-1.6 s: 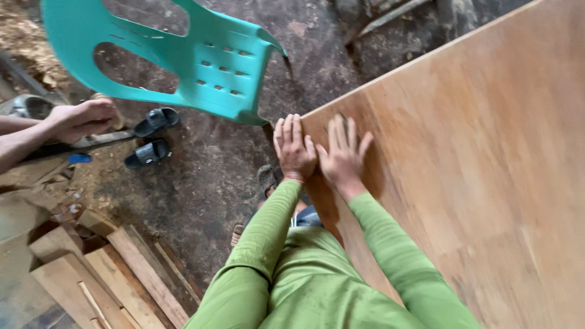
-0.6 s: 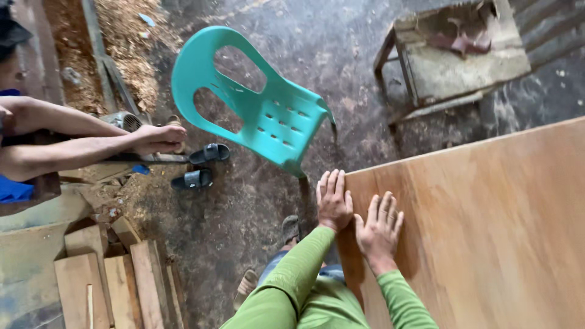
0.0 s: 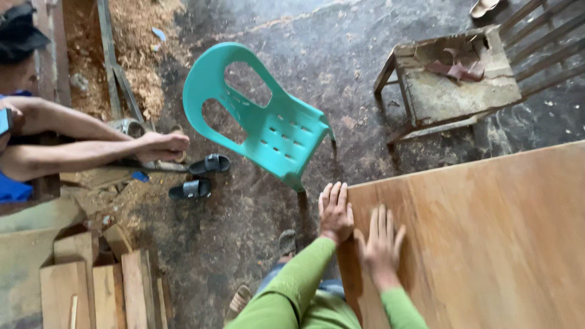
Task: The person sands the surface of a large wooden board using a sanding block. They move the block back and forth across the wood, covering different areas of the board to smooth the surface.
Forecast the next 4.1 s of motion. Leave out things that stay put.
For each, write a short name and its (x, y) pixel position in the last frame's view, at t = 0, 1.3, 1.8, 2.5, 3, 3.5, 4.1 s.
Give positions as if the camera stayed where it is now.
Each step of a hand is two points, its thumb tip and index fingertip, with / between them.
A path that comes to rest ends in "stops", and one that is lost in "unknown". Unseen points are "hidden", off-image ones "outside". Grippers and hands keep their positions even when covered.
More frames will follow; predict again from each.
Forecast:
small folded grey-green sandpaper pad: hidden (383, 220) (381, 233) (384, 200) (416, 213) (436, 235) outside
left hand: (349, 206)/(343, 185) (352, 206)/(346, 184) (350, 207)/(345, 185) (346, 204)/(341, 184) (349, 203)/(346, 182) (347, 201)/(343, 180) (355, 213)/(357, 187)
right hand: (356, 235)/(377, 213) (357, 232)/(379, 211) (353, 251)/(375, 229) (354, 215)/(381, 198) (382, 220)/(414, 208) (396, 226)/(434, 220) (443, 309)/outside

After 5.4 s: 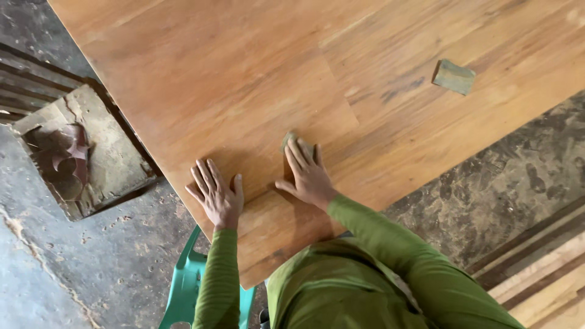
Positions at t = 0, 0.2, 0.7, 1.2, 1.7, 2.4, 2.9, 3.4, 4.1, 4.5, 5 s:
small folded grey-green sandpaper pad: (296, 146) (363, 96) (336, 109) (285, 140) (256, 154) (257, 147) (287, 136) (295, 125) (281, 143) (309, 125) (340, 105)
left hand: (240, 175)/(206, 160) (238, 173)/(206, 158) (226, 180)/(199, 165) (223, 182)/(193, 169) (227, 178)/(204, 162) (261, 165)/(263, 147) (290, 156)/(286, 136) (300, 152)/(295, 128) (291, 170)/(286, 138) (311, 161)/(310, 124) (343, 143)/(339, 106)
right hand: (285, 175)/(295, 139) (331, 122)/(351, 97) (312, 139)/(328, 109) (274, 170)/(287, 135) (237, 184)/(255, 149) (378, 97)/(410, 86) stops

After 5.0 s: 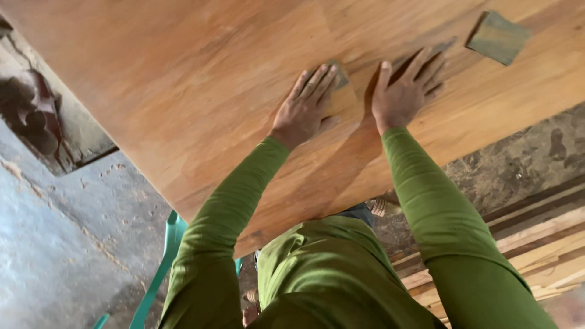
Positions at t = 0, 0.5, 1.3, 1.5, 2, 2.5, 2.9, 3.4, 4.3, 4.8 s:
small folded grey-green sandpaper pad: (333, 77) (331, 87) (438, 35) (405, 89) (473, 52) (401, 116) (360, 142) (381, 129) (401, 130) (422, 139)
left hand: (333, 125)/(331, 79) (337, 133)/(334, 90) (437, 85)/(437, 35) (413, 129)/(415, 86) (469, 99)/(471, 54) (420, 150)/(409, 112) (382, 168)/(368, 138) (330, 168)/(309, 149) (334, 169)/(309, 148) (335, 166)/(310, 146)
right hand: (387, 61)/(432, 48) (383, 64)/(427, 51) (518, 35)/(560, 8) (517, 37)/(557, 11) (519, 32)/(559, 5) (514, 31)/(546, 6) (448, 109)/(468, 76) (373, 158)/(388, 120) (382, 158)/(405, 123) (397, 161)/(428, 133)

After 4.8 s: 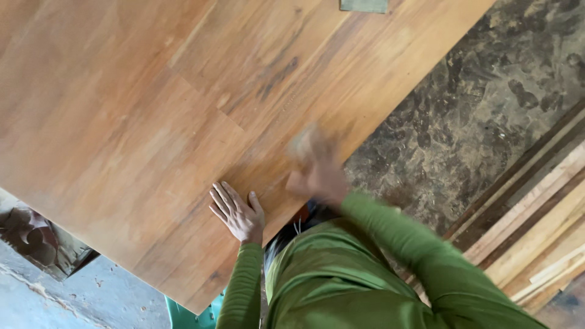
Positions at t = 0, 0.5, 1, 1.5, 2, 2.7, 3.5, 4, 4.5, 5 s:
small folded grey-green sandpaper pad: (305, 143) (328, 143) (309, 162) (296, 162) (314, 142) (355, 119) (378, 52) (354, 63) (359, 72) (393, 81)
left hand: (252, 192)/(221, 182) (254, 192)/(223, 183) (254, 192)/(223, 182) (253, 195)/(223, 185) (254, 193)/(224, 183) (303, 128)/(277, 106) (311, 104)/(286, 80) (312, 104)/(285, 81) (311, 106)/(284, 84) (340, 108)/(326, 74)
right hand: (296, 169)/(305, 137) (316, 173)/(335, 137) (298, 190)/(318, 151) (284, 195)/(300, 154) (291, 176)/(310, 136) (344, 148)/(352, 109) (357, 87)/(373, 51) (345, 102)/(353, 58) (347, 102)/(362, 66) (373, 106)/(402, 68)

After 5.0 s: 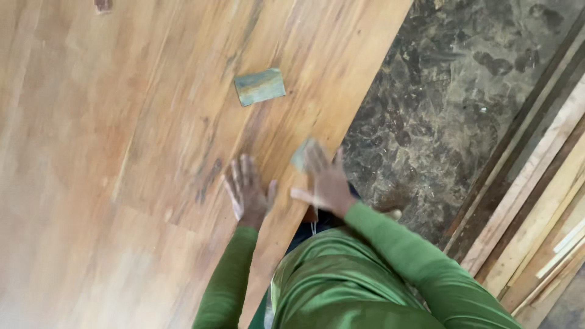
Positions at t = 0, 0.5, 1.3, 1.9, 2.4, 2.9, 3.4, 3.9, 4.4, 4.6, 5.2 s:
small folded grey-green sandpaper pad: (305, 155) (323, 128) (354, 70) (369, 9) (341, 111) (395, 152) (446, 191) (520, 156) (495, 195) (480, 200) (427, 239)
left hand: (272, 182)/(248, 159) (308, 136)/(295, 108) (304, 134)/(294, 108) (300, 134)/(290, 108) (318, 147)/(293, 132) (348, 225)/(325, 225) (446, 191)/(436, 185) (514, 163)/(499, 159) (496, 200)/(484, 199) (479, 206)/(470, 208) (425, 244)/(418, 243)
right hand: (294, 183)/(310, 141) (312, 144)/(333, 108) (331, 100)/(359, 65) (346, 31)/(367, 3) (352, 123)/(340, 101) (379, 180)/(374, 173) (459, 190)/(451, 183) outside/(578, 157) (577, 187)/(541, 172) outside (455, 168)/(466, 162)

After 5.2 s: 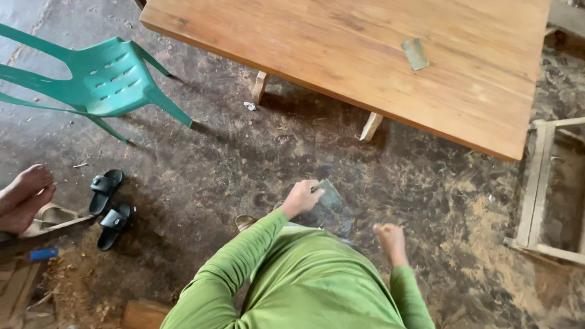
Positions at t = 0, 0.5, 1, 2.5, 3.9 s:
small folded grey-green sandpaper pad: (326, 193) (310, 168) (338, 135) (241, 65) (196, 17)
left hand: (324, 190)/(319, 189) (306, 165)/(300, 169) (334, 135)/(333, 136) (241, 62)/(238, 64) (222, 24)/(200, 14)
right hand: (374, 224)/(380, 234) (407, 156)/(413, 165) (354, 117)/(342, 112) (276, 32)/(279, 33) (229, 2)/outside

